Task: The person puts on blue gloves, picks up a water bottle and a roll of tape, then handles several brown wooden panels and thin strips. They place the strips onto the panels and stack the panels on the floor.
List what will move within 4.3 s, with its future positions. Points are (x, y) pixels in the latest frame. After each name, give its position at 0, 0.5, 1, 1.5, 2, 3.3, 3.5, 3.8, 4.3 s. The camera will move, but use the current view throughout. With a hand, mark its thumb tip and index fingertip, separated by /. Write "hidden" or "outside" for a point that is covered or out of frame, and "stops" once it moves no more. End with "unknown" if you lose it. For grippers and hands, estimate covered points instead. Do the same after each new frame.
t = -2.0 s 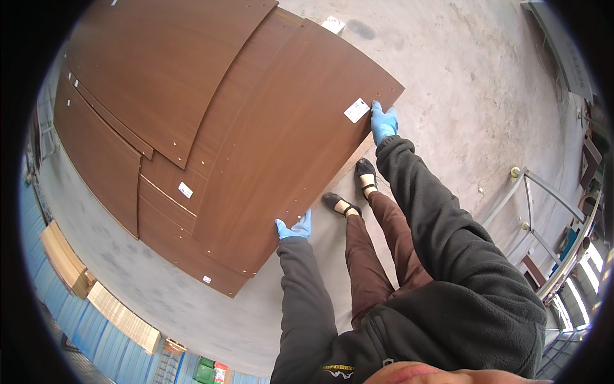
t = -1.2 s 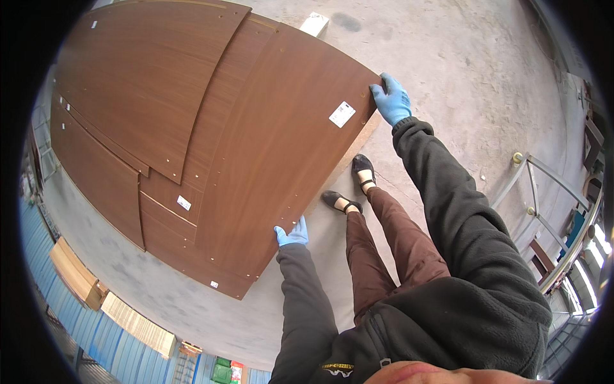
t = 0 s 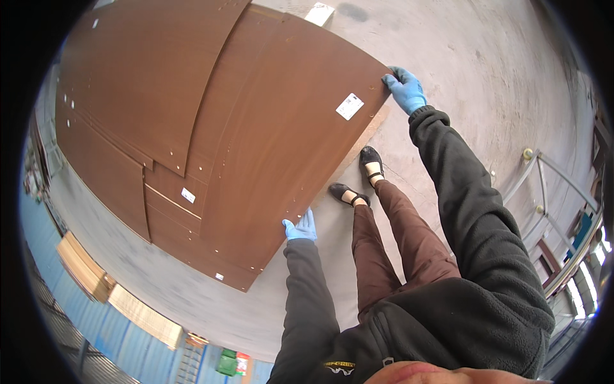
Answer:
brown wooden panel with white label: (286, 142) (291, 137) (286, 135) (276, 139) (271, 126) stops
left hand: (281, 220)/(298, 208) (342, 159)/(313, 136) (341, 148)/(318, 117) (350, 150)/(322, 116) (355, 155)/(333, 126) (353, 161)/(332, 128) stops
right hand: (384, 77)/(386, 71) (378, 83)/(389, 78) (378, 85)/(391, 77) (369, 57)/(380, 40) (250, 15)/(252, 6) (252, 16)/(251, 12) (253, 16)/(252, 11) (258, 13)/(260, 3) outside

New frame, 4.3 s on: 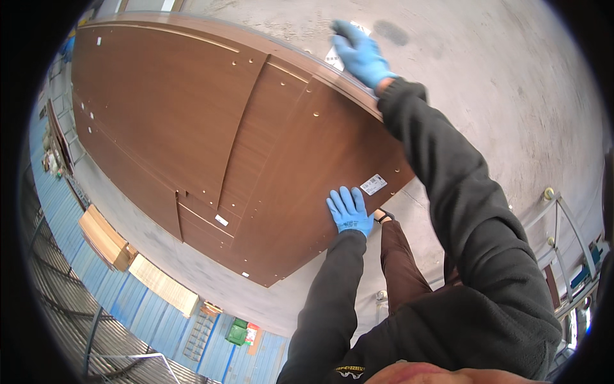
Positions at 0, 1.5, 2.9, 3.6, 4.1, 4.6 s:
right hand: (336, 40)/(337, 28) (408, 165)/(402, 163) (407, 165)/(405, 165) (404, 164)/(416, 142) (406, 163)/(408, 153) (411, 155)/(411, 152)

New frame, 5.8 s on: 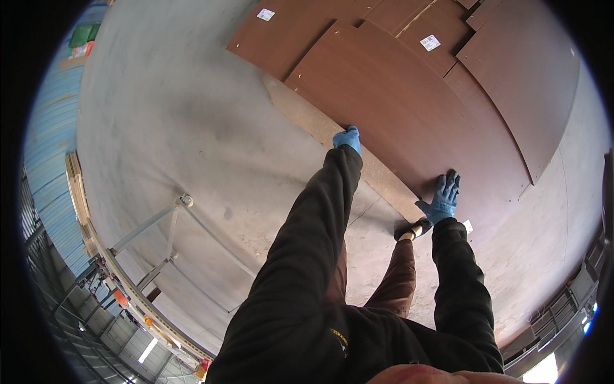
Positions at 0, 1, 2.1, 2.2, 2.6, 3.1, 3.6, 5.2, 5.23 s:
brown wooden panel with white label: (408, 120) (405, 119) (428, 115) (429, 113) (426, 107) (428, 109) (426, 112) (451, 150) (451, 150)
left hand: (352, 126)/(354, 135) (319, 100)/(320, 114) (340, 111)/(338, 119) (340, 118)/(337, 123) (313, 104)/(311, 110) (309, 84)/(310, 93) (309, 87)/(308, 95) (427, 366)/(420, 359) (431, 368)/(425, 361)
right hand: (421, 202)/(444, 175) (424, 194)/(444, 175) (422, 195)/(448, 168) (414, 181)/(436, 152) (354, 131)/(361, 100) (354, 134)/(355, 104) (350, 135)/(353, 105) (456, 346)/(456, 335) (457, 348)/(457, 338)

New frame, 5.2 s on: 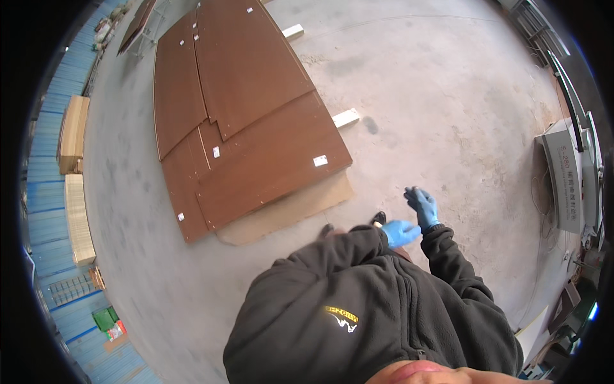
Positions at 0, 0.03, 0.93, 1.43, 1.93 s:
left hand: (412, 230)/(409, 234) (420, 226)/(416, 229) (391, 42)/(390, 50) outside outside
right hand: (412, 190)/(406, 187) (424, 188)/(418, 185) (451, 101)/(456, 108) (406, 6)/(410, 11) outside

